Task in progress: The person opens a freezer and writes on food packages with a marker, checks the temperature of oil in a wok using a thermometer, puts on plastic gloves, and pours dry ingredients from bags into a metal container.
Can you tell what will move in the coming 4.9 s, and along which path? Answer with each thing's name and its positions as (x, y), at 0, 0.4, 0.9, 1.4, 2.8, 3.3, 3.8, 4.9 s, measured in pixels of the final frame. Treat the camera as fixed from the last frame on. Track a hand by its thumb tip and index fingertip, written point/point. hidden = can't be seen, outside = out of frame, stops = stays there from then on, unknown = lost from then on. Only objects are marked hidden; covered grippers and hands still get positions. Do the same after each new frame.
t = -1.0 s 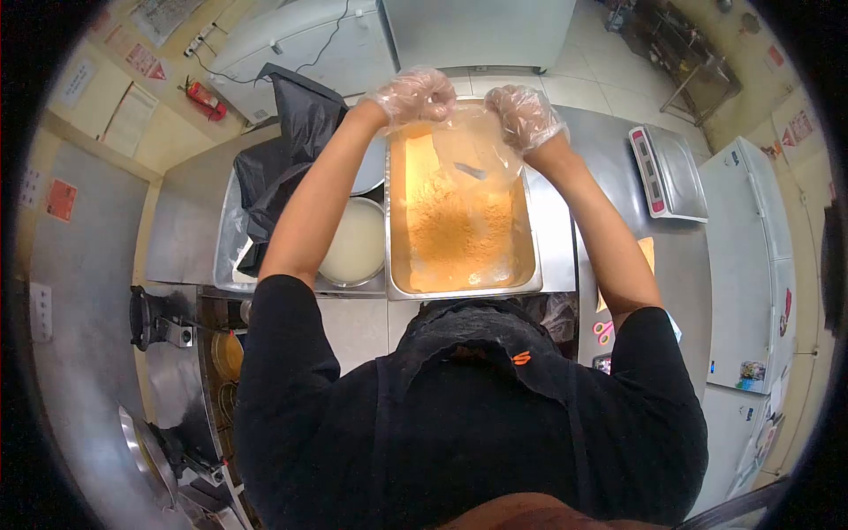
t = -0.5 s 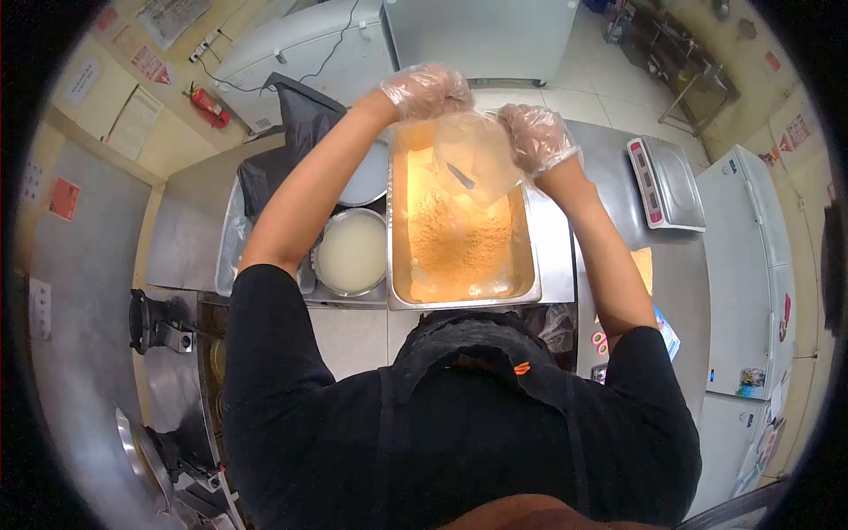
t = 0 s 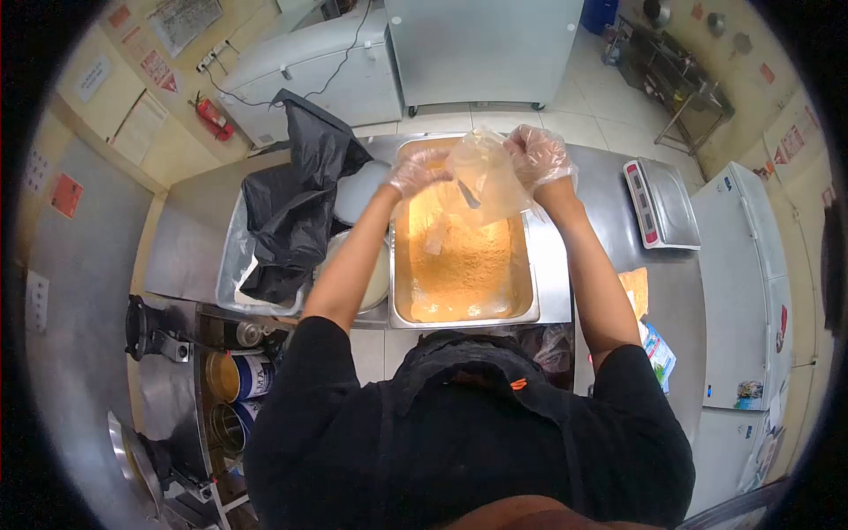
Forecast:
clear plastic bag: (488, 176) (491, 186) (492, 185) (492, 166) (570, 386) outside outside hidden
left hand: (454, 171)/(453, 153) (454, 170)/(452, 170) (451, 160)/(452, 162) (452, 162)/(441, 136) (536, 387)/(547, 385) outside outside outside
right hand: (513, 143)/(519, 146) (517, 134)/(522, 132) (504, 134)/(505, 129) (522, 109)/(522, 108) (522, 446)/(564, 442) outside outside unknown

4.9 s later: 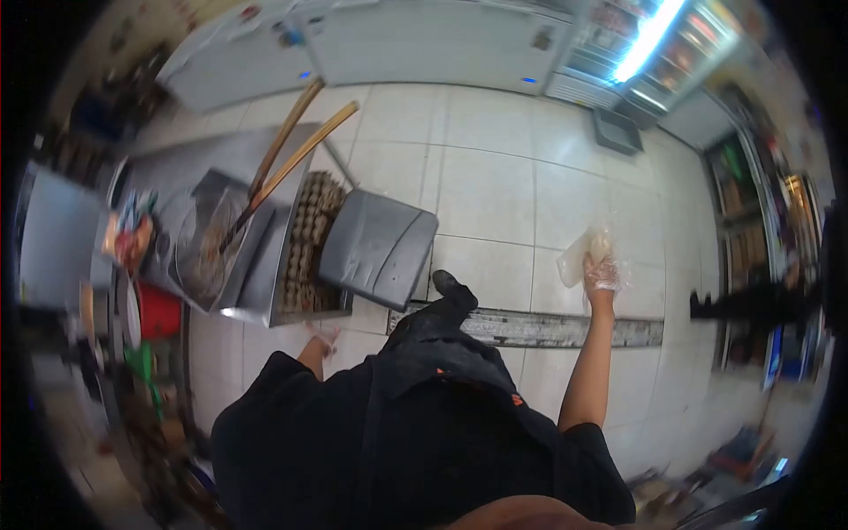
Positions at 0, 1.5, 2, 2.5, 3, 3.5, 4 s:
clear plastic bag: (591, 256) hidden (385, 196) (385, 196) (385, 196) (385, 196) (366, 200)
left hand: (342, 351)/(337, 332) (506, 321)/(508, 336) (589, 295)/(588, 299) (552, 339)/(550, 341) (505, 371)/(501, 379) (512, 359)/(505, 355) (435, 329)/(431, 335)
right hand: (587, 256)/(603, 248) (388, 204)/(385, 201) (417, 189)/(418, 190) (435, 185)/(430, 184) (447, 176)/(443, 174) (410, 186)/(409, 184) (379, 210)/(377, 199)

